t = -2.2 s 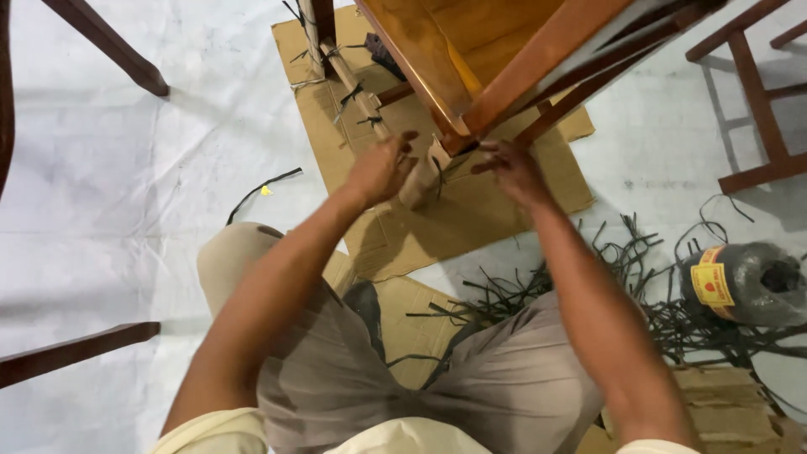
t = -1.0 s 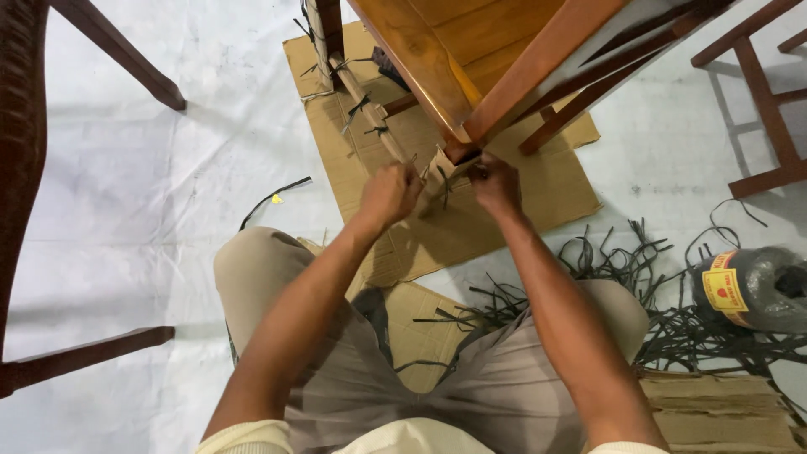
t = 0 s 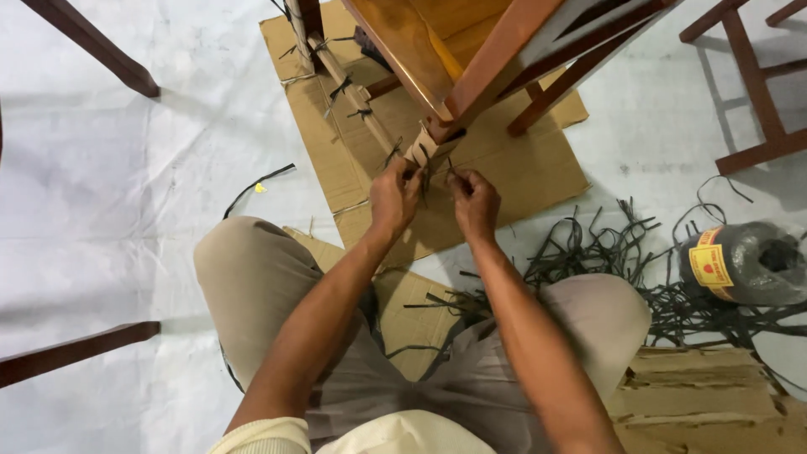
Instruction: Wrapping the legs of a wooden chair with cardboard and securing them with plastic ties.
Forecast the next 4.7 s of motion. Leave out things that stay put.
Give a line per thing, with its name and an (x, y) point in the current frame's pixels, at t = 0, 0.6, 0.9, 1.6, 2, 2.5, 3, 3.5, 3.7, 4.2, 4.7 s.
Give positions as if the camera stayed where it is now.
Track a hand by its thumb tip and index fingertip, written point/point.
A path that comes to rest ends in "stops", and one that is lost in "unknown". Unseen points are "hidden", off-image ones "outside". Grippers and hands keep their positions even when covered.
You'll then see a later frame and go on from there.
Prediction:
black plastic tie: (446, 169) (453, 176) (425, 201) (422, 205) (413, 211) (426, 209) (417, 203) (419, 213) (418, 208) (415, 198) (416, 188)
left hand: (420, 171)/(413, 170) (415, 180)/(414, 182) (417, 190)/(417, 192) (422, 197)/(422, 201) (420, 198)/(419, 202) (422, 206)/(419, 208) (420, 206)/(417, 208) (409, 211)/(411, 218) (413, 249)/(411, 245) (413, 202)/(416, 210) (413, 184)/(418, 189)
right hand: (451, 176)/(454, 175) (458, 194)/(457, 197) (439, 205)/(440, 208) (423, 215)/(426, 216) (402, 251)/(407, 250) (438, 218)/(441, 210) (418, 194)/(421, 194) (422, 190)/(420, 193) (421, 191)/(418, 193) (419, 189)/(416, 192) (419, 196)/(414, 200)

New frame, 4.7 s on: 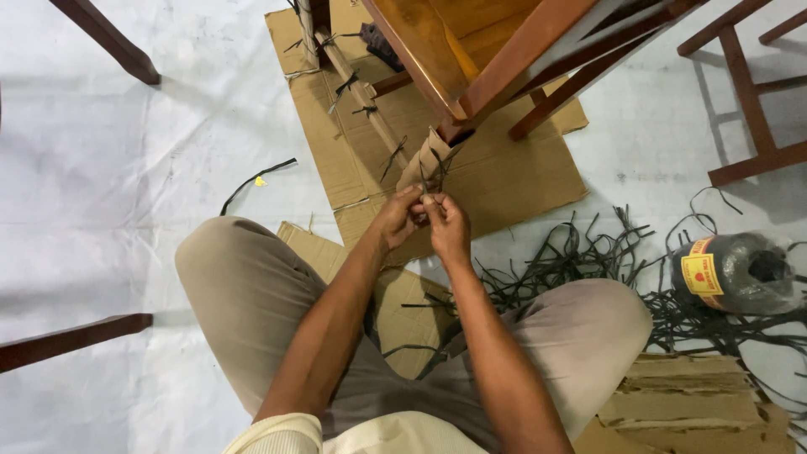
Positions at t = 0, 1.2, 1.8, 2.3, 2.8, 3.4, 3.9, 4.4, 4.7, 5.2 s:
black plastic tie: (422, 189) (409, 176) (417, 177) (421, 187) (416, 185) (420, 184) (424, 180) (419, 184) (429, 175) (427, 176)
left hand: (418, 184)/(423, 191) (418, 186)/(415, 170) (416, 182)/(415, 157) (418, 192)/(416, 187) (411, 192)/(410, 189) (413, 180)/(418, 183) (419, 191)/(421, 182) (412, 185)/(406, 183) (407, 168)/(402, 172) (404, 162)/(398, 170)
right hand: (426, 198)/(420, 201) (415, 188)/(411, 158) (427, 203)/(425, 183) (432, 196)/(431, 191) (429, 197)/(426, 184) (426, 190)/(425, 187) (428, 186)/(429, 184) (429, 192)/(431, 183) (450, 178)/(454, 177) (451, 177)/(457, 175)

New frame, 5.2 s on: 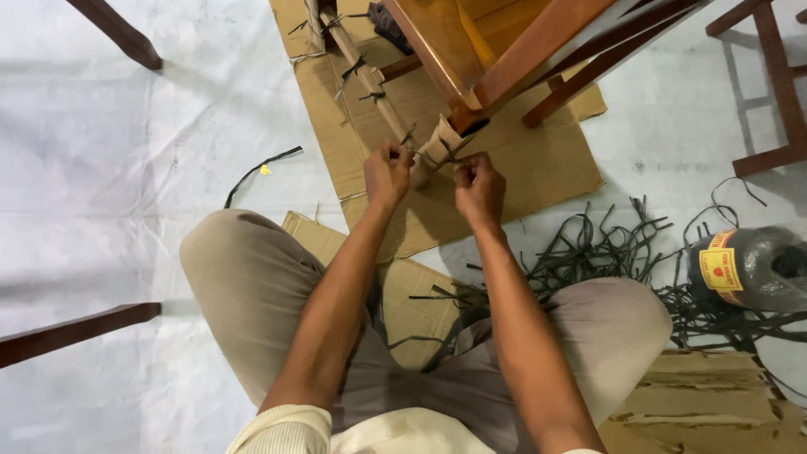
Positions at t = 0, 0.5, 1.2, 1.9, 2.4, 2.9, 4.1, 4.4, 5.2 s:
left hand: (409, 148)/(403, 156) (422, 191)/(420, 185) (439, 183)/(439, 176) (430, 166)/(425, 169) (428, 164)/(426, 173) (427, 164)/(428, 170) (422, 175)/(422, 167) (420, 175)/(418, 167) (415, 150)/(415, 147)
right hand: (459, 164)/(465, 162) (443, 180)/(446, 182) (441, 179)/(442, 174) (438, 183)/(438, 177) (441, 174)/(445, 172) (437, 174)/(439, 166) (433, 176)/(431, 170) (431, 176)/(429, 170) (435, 183)/(443, 187)

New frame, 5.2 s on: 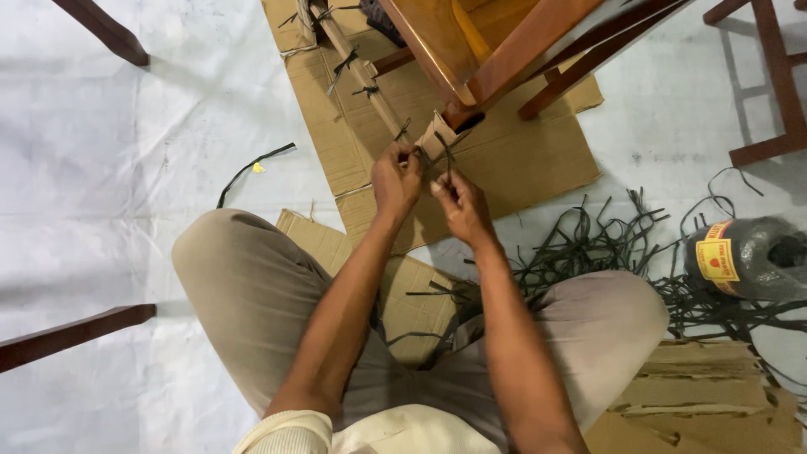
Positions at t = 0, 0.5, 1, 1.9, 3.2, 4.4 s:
black plastic tie: (429, 161) (434, 169) (435, 167) (454, 179) stops
black plastic tie: hidden hidden hidden hidden (511, 229) (476, 215)
left hand: (413, 151)/(413, 148) (428, 178)/(421, 139) (428, 166)/(421, 141) (449, 197)/(447, 185) (489, 229)/(495, 220) (449, 185)/(459, 188)
right hand: (434, 184)/(442, 188) (459, 173)/(469, 142) (450, 173)/(454, 143) (482, 212)/(480, 201) (534, 229)/(531, 227) (494, 227)/(492, 235)

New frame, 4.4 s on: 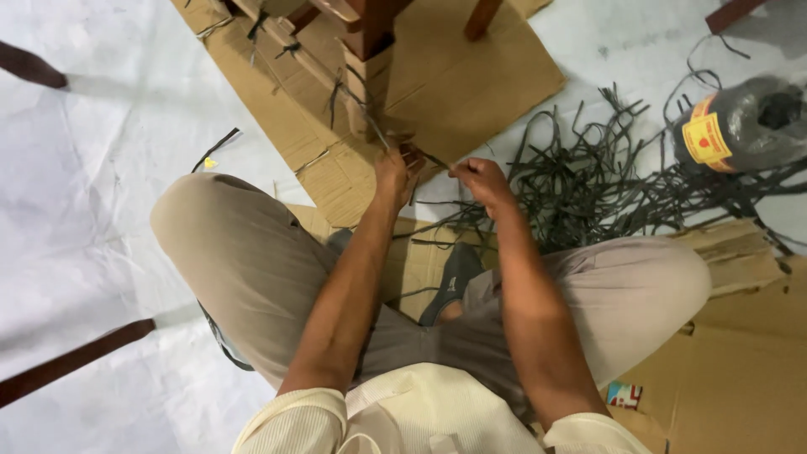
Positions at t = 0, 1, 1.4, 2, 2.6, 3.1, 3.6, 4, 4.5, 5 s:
black plastic tie: (432, 159) (358, 102) (393, 99) (404, 147) (393, 138) (388, 149) (393, 145) (389, 138) (381, 132) (379, 129)
left hand: (398, 134)/(411, 135) (334, 95)/(344, 92) (381, 104)/(386, 91) (381, 144)/(382, 144) (383, 130)/(380, 132) (383, 133)/(384, 137) (389, 140)/(388, 142) (389, 141)/(390, 142) (379, 148)/(381, 143) (375, 136)/(376, 141)
right hand: (452, 166)/(453, 176) (477, 95)/(470, 99) (431, 102)/(430, 89) (431, 127)/(433, 137) (403, 129)/(412, 134) (388, 155)/(389, 153) (399, 150)/(399, 144) (390, 152)/(391, 144) (388, 139)/(391, 135) (389, 144)/(389, 136)

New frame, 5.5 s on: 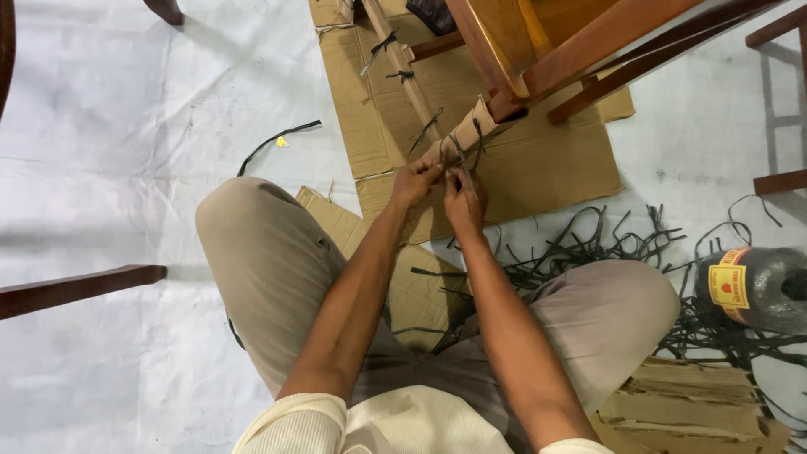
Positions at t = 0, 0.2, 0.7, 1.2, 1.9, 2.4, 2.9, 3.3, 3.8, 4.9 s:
left hand: (439, 167)/(441, 167) (440, 168)/(442, 170) (435, 176)/(437, 165) (428, 175)/(424, 168) (422, 153)/(420, 156) (422, 161)/(428, 157) (430, 176)/(437, 176) (443, 168)/(433, 175) (444, 166)/(436, 169) (440, 159)/(434, 167)
right hand: (448, 173)/(452, 171) (449, 172)/(452, 170) (443, 174)/(446, 171) (445, 178)/(447, 175) (468, 182)/(472, 168) (457, 176)/(463, 183) (448, 175)/(444, 168) (448, 177)/(448, 172) (444, 179)/(447, 175) (447, 172)/(447, 166)

